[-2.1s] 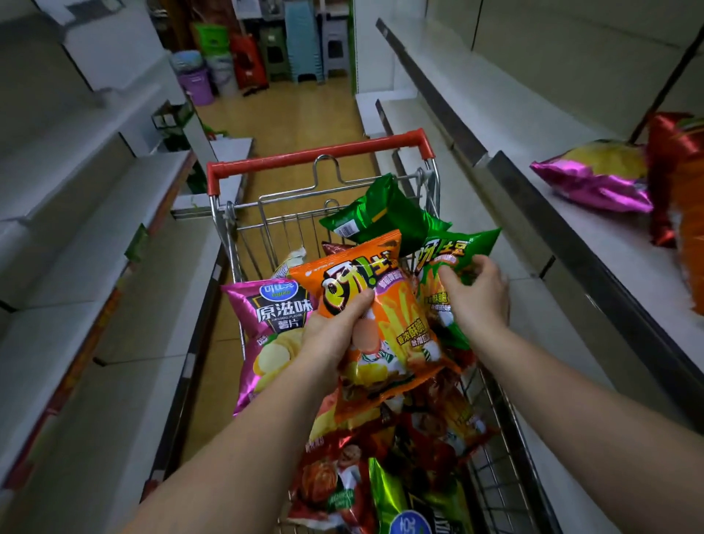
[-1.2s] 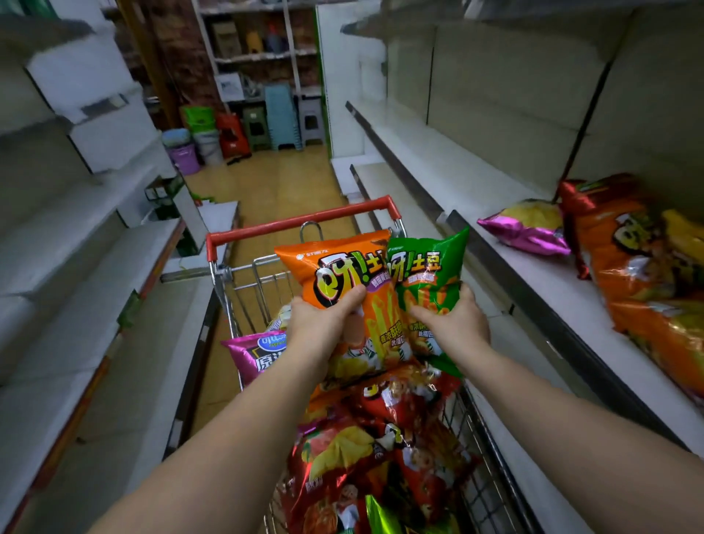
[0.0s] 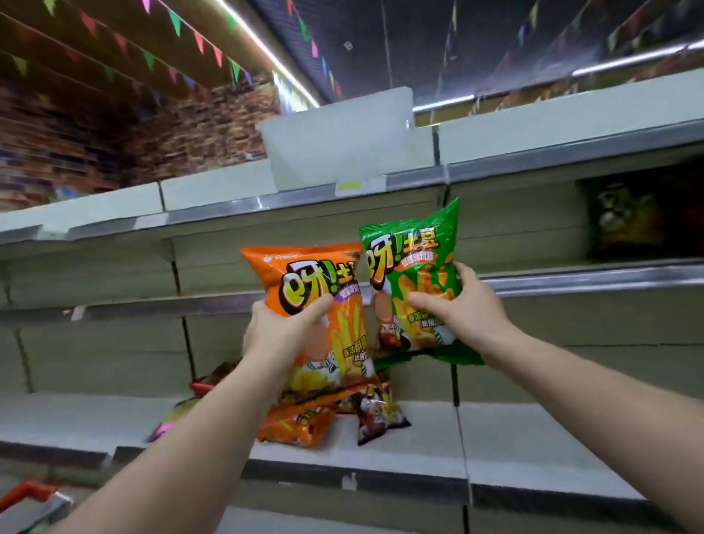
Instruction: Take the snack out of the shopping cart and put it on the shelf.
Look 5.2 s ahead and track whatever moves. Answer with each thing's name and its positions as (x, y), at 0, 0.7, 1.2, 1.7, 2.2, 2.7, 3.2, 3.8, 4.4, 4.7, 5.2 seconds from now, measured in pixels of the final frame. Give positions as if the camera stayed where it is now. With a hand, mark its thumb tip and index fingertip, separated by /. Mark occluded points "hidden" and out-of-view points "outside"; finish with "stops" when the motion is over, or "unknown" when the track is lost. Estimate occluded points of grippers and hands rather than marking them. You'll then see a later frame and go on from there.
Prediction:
orange potato stick bag: (317, 325) (611, 250) (649, 224) (640, 215) (668, 218) (702, 213) outside (697, 214) hidden hidden hidden
green potato stick bag: (416, 286) (697, 242) outside (683, 214) outside (626, 188) (626, 188) (626, 188) hidden hidden hidden
left hand: (338, 289)/(304, 297) (631, 215)/(562, 241) (642, 188)/(602, 220) (637, 184)/(617, 211) (656, 192)/(645, 213) (694, 196)/(648, 216) (685, 184)/(618, 204) (513, 268)/(491, 263) (282, 517)/(264, 512) outside outside
right hand: (403, 292)/(437, 260) (684, 237)/(693, 233) (685, 200)/(681, 215) (648, 206)/(644, 215) (690, 207)/(683, 210) outside outside (561, 275)/(541, 249) (334, 500)/(309, 468) outside outside

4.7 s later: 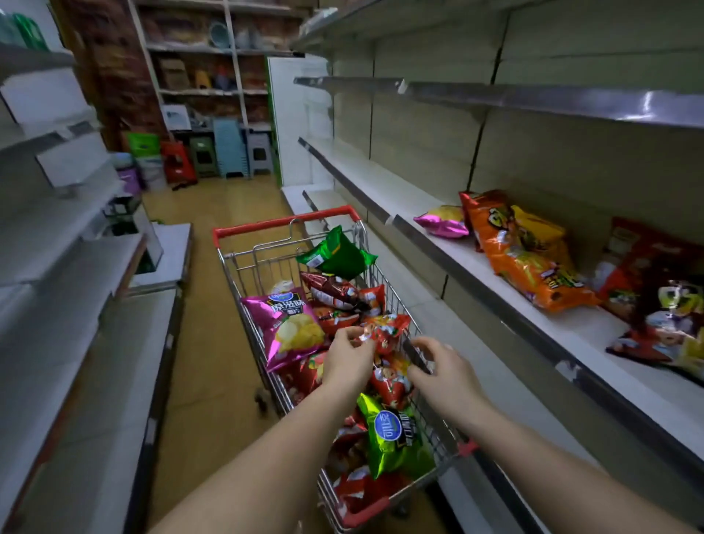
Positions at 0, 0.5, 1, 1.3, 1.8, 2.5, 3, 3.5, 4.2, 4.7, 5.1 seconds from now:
pink chip bag: (286, 327) (286, 327) (289, 320) (291, 325) (311, 307) (303, 319) (299, 320) (304, 328) (310, 271) (320, 172) (358, 106)
dark brown potato stick bag: (333, 292) (333, 292) (333, 292) (333, 292) (333, 292) (346, 292) (352, 302) (351, 316) (363, 261) (390, 152) (438, 94)
left hand: (371, 334)/(364, 327) (341, 327)/(331, 327) (294, 310)/(267, 305) (288, 301)/(260, 308) (320, 283)/(291, 296) (308, 294)/(270, 301) (312, 295)/(267, 299) (315, 300)/(271, 304) (321, 247)/(274, 250) (331, 147)/(278, 144) (372, 77)/(333, 71)
right hand: (408, 364)/(404, 337) (372, 334)/(371, 319) (318, 317)/(318, 309) (299, 303)/(305, 307) (325, 275)/(323, 283) (360, 296)/(360, 279) (349, 314)/(350, 323) (348, 308)/(362, 301) (359, 269)/(377, 245) (381, 159)/(412, 136) (429, 99)/(474, 74)

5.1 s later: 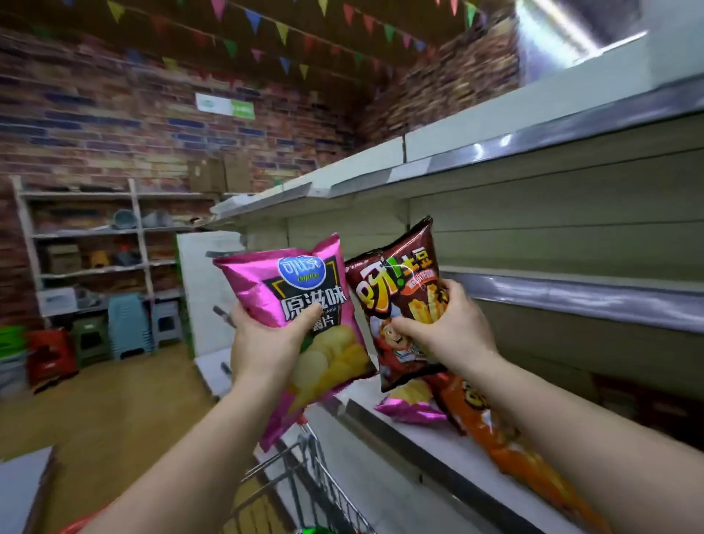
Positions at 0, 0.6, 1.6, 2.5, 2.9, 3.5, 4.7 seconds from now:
pink chip bag: (303, 330) (600, 237) hidden hidden hidden hidden hidden
dark brown potato stick bag: (401, 306) outside hidden hidden hidden hidden hidden
left hand: (319, 302)/(262, 294) (610, 182)/(497, 188) unknown
right hand: (393, 314)/(432, 279) outside unknown

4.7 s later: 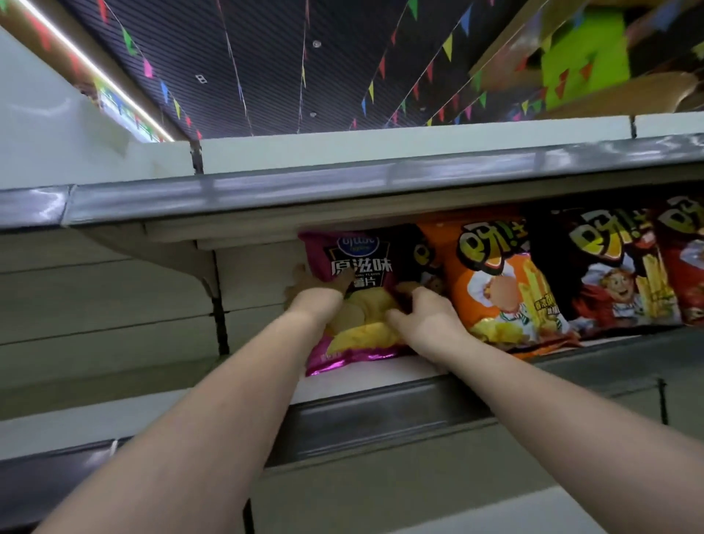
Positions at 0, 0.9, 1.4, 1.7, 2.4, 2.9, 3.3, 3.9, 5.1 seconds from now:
pink chip bag: (357, 299) (305, 317) stops
left hand: (362, 260)/(304, 267) outside unknown
right hand: (388, 305)/(397, 280) outside unknown

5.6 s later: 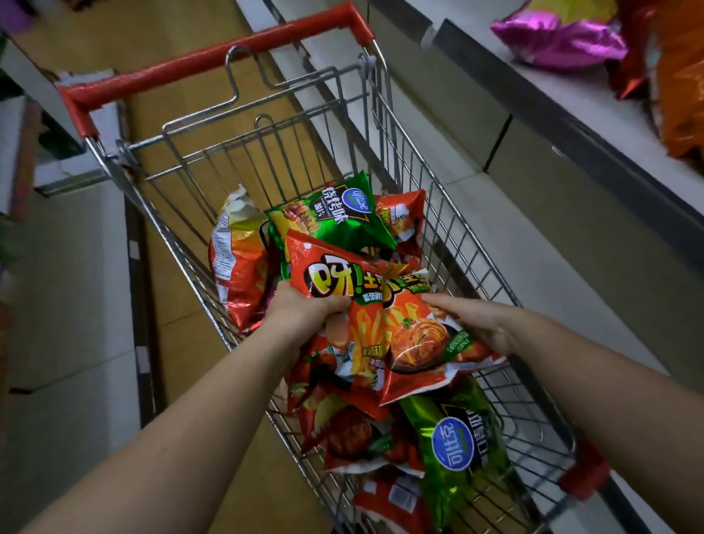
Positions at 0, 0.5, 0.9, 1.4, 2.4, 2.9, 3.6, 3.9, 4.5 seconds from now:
red potato stick bag: (341, 319) (353, 205) outside hidden hidden hidden hidden hidden hidden
orange and white potato stick bag: (424, 336) (461, 235) outside hidden hidden hidden hidden hidden hidden
left hand: (358, 297)/(328, 286) (373, 192)/(320, 160) outside unknown
right hand: (415, 300)/(421, 331) (450, 225)/(483, 215) outside unknown

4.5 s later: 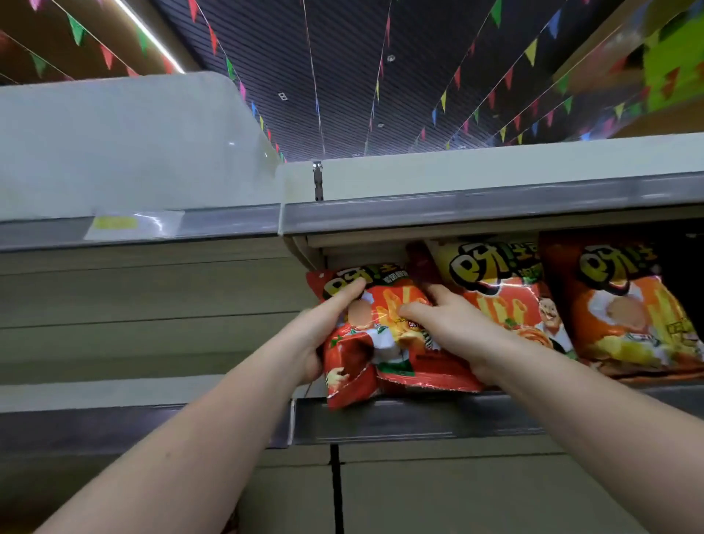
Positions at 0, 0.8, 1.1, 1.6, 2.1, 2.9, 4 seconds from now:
red potato stick bag: (385, 330) (368, 303) (369, 300) (367, 297) (367, 300) (371, 340) hidden
left hand: (376, 283)/(379, 315) (359, 331)/(353, 313) (362, 322)/(349, 300) (363, 328)/(345, 304) (353, 296)/(335, 285) (24, 487)/(35, 460) unknown
right hand: (392, 300)/(415, 279) (380, 297)/(389, 291) (392, 299)/(402, 288) (381, 308)/(398, 292) (381, 305)/(397, 291) (146, 491)/(117, 467) unknown

